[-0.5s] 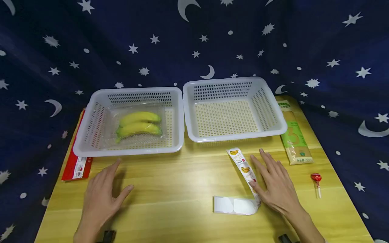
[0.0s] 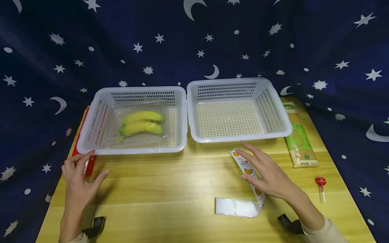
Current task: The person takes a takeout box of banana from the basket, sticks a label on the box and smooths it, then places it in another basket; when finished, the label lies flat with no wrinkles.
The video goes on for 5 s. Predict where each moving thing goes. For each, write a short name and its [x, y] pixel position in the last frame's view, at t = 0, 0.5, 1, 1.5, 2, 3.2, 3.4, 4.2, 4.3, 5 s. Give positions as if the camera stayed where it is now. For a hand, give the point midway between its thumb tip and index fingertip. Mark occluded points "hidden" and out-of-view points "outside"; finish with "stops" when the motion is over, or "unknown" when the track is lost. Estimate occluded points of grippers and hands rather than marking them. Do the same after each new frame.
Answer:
clear plastic box of bananas: [141, 125] [141, 125] [141, 125] [141, 125] [141, 125] [138, 122] [138, 121] [142, 112] [143, 112] [166, 155]
left hand: [101, 164] [98, 151] [98, 147] stops
right hand: [244, 164] [218, 135] [185, 113] [165, 106] [157, 108] [153, 109] [154, 105] [164, 93] [167, 92] [198, 131]

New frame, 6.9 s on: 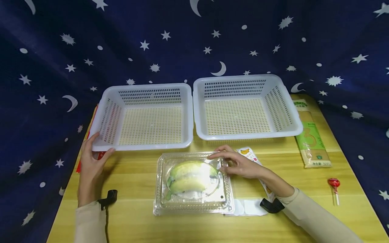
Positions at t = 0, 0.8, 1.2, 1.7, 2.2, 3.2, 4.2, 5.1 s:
strip of banana labels: [268, 192] [268, 192] [268, 192] [271, 190] [257, 181] [217, 146] [209, 154] [210, 160]
single banana label: [269, 194] [269, 194] [269, 194] [272, 193] [257, 182] [218, 154] [206, 153] [208, 160]
left hand: [106, 142] [142, 152] [178, 167] [185, 168] [185, 169] [194, 181] [193, 160] [196, 165]
right hand: [220, 166] [237, 165] [261, 160] [266, 171] [259, 162] [226, 135] [207, 146] [205, 150]

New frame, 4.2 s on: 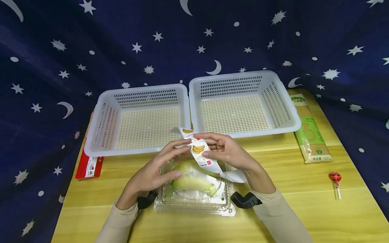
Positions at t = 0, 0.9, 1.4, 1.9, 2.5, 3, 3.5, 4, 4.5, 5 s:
strip of banana labels: [205, 155] [206, 161] [207, 163] [203, 158] [209, 164] [248, 178] [261, 182] [250, 175] [266, 191] [253, 165]
single banana label: [202, 155] [203, 161] [204, 163] [198, 158] [181, 156] [188, 167] [189, 174] [189, 173] [190, 173] [194, 178]
left hand: [189, 162] [192, 166] [192, 167] [186, 165] [170, 165] [181, 170] [184, 177] [185, 177] [186, 177] [190, 180]
right hand: [203, 146] [201, 150] [200, 152] [203, 154] [224, 155] [249, 161] [259, 165] [260, 162] stops

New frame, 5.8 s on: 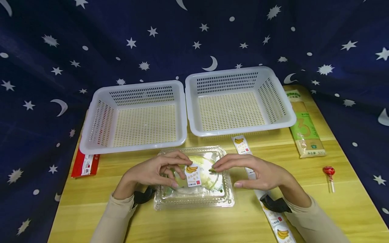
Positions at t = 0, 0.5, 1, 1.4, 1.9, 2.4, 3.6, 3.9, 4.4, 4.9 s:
left hand: [188, 176] [188, 175] [189, 175] [187, 174] [187, 177] [186, 176] [155, 175] [152, 172] [162, 168] [168, 165]
right hand: [231, 179] [207, 200] [205, 194] [205, 193] [205, 193] [206, 189] [240, 148] [263, 127] [293, 108] [294, 108]

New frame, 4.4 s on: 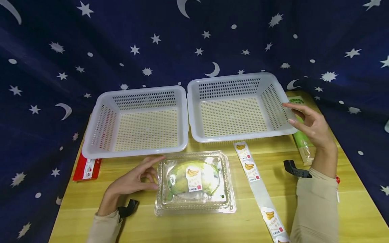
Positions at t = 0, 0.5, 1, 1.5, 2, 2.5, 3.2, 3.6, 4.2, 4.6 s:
clear plastic box of bananas: [194, 182] [196, 182] [197, 181] [197, 183] [200, 190] [206, 192] [219, 134] [228, 106] [235, 107] [235, 108]
single banana label: [194, 179] [195, 178] [196, 178] [197, 180] [201, 187] [205, 188] [217, 128] [226, 99] [238, 101] [239, 103]
left hand: [163, 173] [168, 170] [170, 172] [171, 175] [173, 177] [175, 171] [185, 120] [199, 96] [217, 93] [219, 95]

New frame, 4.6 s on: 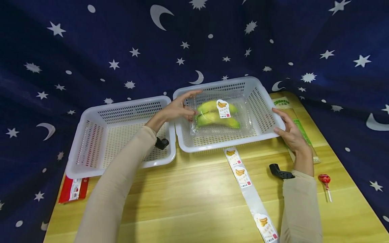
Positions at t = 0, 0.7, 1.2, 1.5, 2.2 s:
left hand: [203, 102] [203, 105] [206, 109] stops

